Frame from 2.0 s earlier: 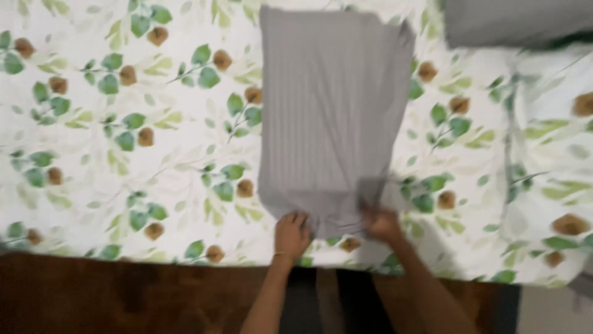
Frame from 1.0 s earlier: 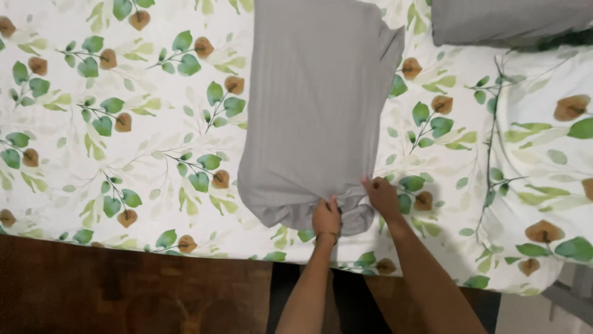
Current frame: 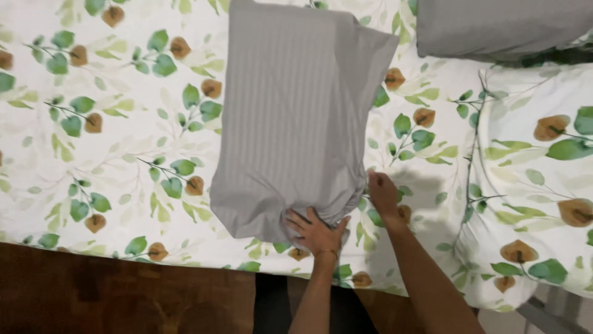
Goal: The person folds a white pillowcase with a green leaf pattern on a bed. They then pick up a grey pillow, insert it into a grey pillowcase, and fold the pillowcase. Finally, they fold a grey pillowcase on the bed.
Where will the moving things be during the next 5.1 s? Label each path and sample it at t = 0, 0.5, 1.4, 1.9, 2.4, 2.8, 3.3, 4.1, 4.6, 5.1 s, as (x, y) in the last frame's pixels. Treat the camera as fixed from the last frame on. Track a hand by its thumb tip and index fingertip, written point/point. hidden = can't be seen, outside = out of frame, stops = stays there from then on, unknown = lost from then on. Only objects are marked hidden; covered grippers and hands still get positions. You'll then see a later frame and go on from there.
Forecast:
pillow in grey striped pillowcase: (294, 119) (283, 113) (275, 125) (284, 129) (285, 133) (285, 128) (283, 123) (234, 101) (247, 109) (252, 109)
left hand: (347, 220)/(311, 210) (286, 231)/(280, 218) (305, 242)/(298, 234) (322, 231)/(308, 210) (324, 252)/(320, 248) (317, 229)/(316, 231) (274, 213)/(297, 205) (204, 186)/(214, 180) (229, 184)/(238, 178) (221, 198)/(228, 194)
right hand: (370, 172)/(370, 178) (305, 195)/(308, 185) (357, 164)/(359, 164) (361, 106)/(367, 108) (385, 89)/(380, 103) (364, 79)/(365, 82) (323, 59)/(336, 63) (323, 61)/(333, 52) (349, 65)/(347, 72) (343, 56)/(341, 56)

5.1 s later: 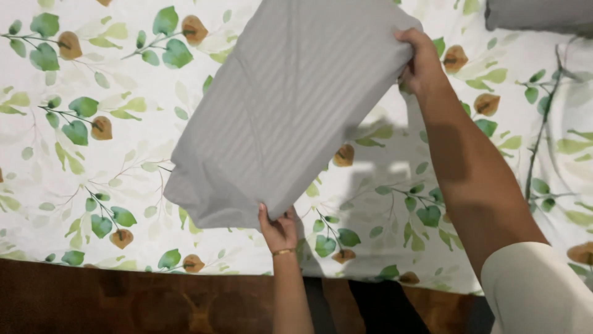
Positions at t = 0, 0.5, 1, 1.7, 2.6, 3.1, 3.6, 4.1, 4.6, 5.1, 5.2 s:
pillow in grey striped pillowcase: (292, 104) (275, 89) (286, 99) (313, 100) (314, 114) (322, 117) (326, 118) (346, 124) (349, 114) (406, 124) (445, 118)
left hand: (261, 206)/(266, 198) (268, 198)/(280, 200) (194, 115)/(178, 126) (232, 128)/(212, 136) (228, 155)/(254, 159) (233, 124)/(251, 129) (254, 123)/(244, 126) (303, 172)/(284, 158) (288, 169)/(273, 165) (349, 205)/(328, 184) (381, 205)/(360, 184)
right hand: (405, 35)/(396, 33) (380, 77)/(373, 79) (278, 154)/(295, 172) (316, 171)/(331, 167) (367, 189)/(340, 177) (396, 175)/(363, 168) (370, 169)/(376, 178) (366, 176)/(383, 170) (374, 176)/(388, 167) (444, 212)/(457, 194) (479, 213)/(496, 196)

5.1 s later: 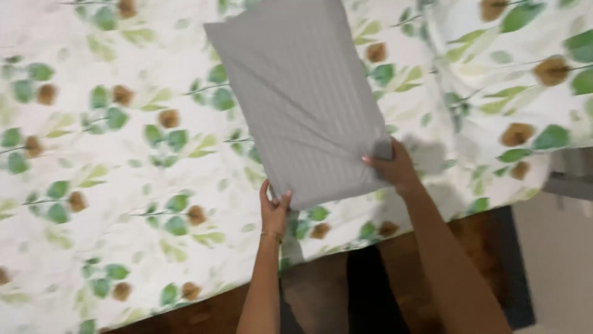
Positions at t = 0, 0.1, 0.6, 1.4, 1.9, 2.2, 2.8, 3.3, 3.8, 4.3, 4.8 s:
pillow in grey striped pillowcase: (301, 100) (331, 80) (392, 64) (403, 66) (404, 70) (403, 66) (411, 70) (414, 68) (409, 65) (407, 78) (396, 86)
left hand: (289, 193)/(267, 182) (316, 181)/(294, 170) (361, 157)/(343, 144) (364, 164)/(361, 168) (353, 173)/(355, 169) (353, 176)/(354, 180) (365, 155)/(361, 158) (368, 183)/(367, 181) (348, 154)/(345, 151) (374, 187)/(361, 167) (360, 187)/(356, 185)
right hand: (363, 165)/(373, 143) (396, 152)/(410, 130) (446, 127)/(469, 109) (474, 120)/(486, 126) (476, 133)/(489, 143) (473, 143)/(491, 147) (397, 179)/(391, 150) (367, 90)/(372, 59) (356, 150)/(355, 145) (376, 182)/(369, 163) (500, 150)/(504, 155)

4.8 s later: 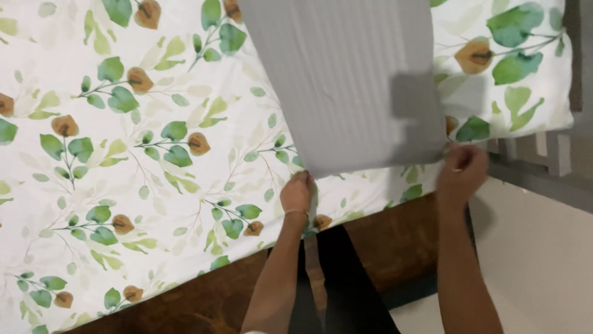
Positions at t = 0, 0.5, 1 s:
pillow in grey striped pillowcase: (345, 63) (346, 63) (353, 54)
left hand: (310, 180)/(307, 176) (311, 175)/(305, 177) (324, 109)/(309, 87)
right hand: (456, 146)/(460, 151) (444, 156)/(433, 167) (362, 105)/(370, 77)

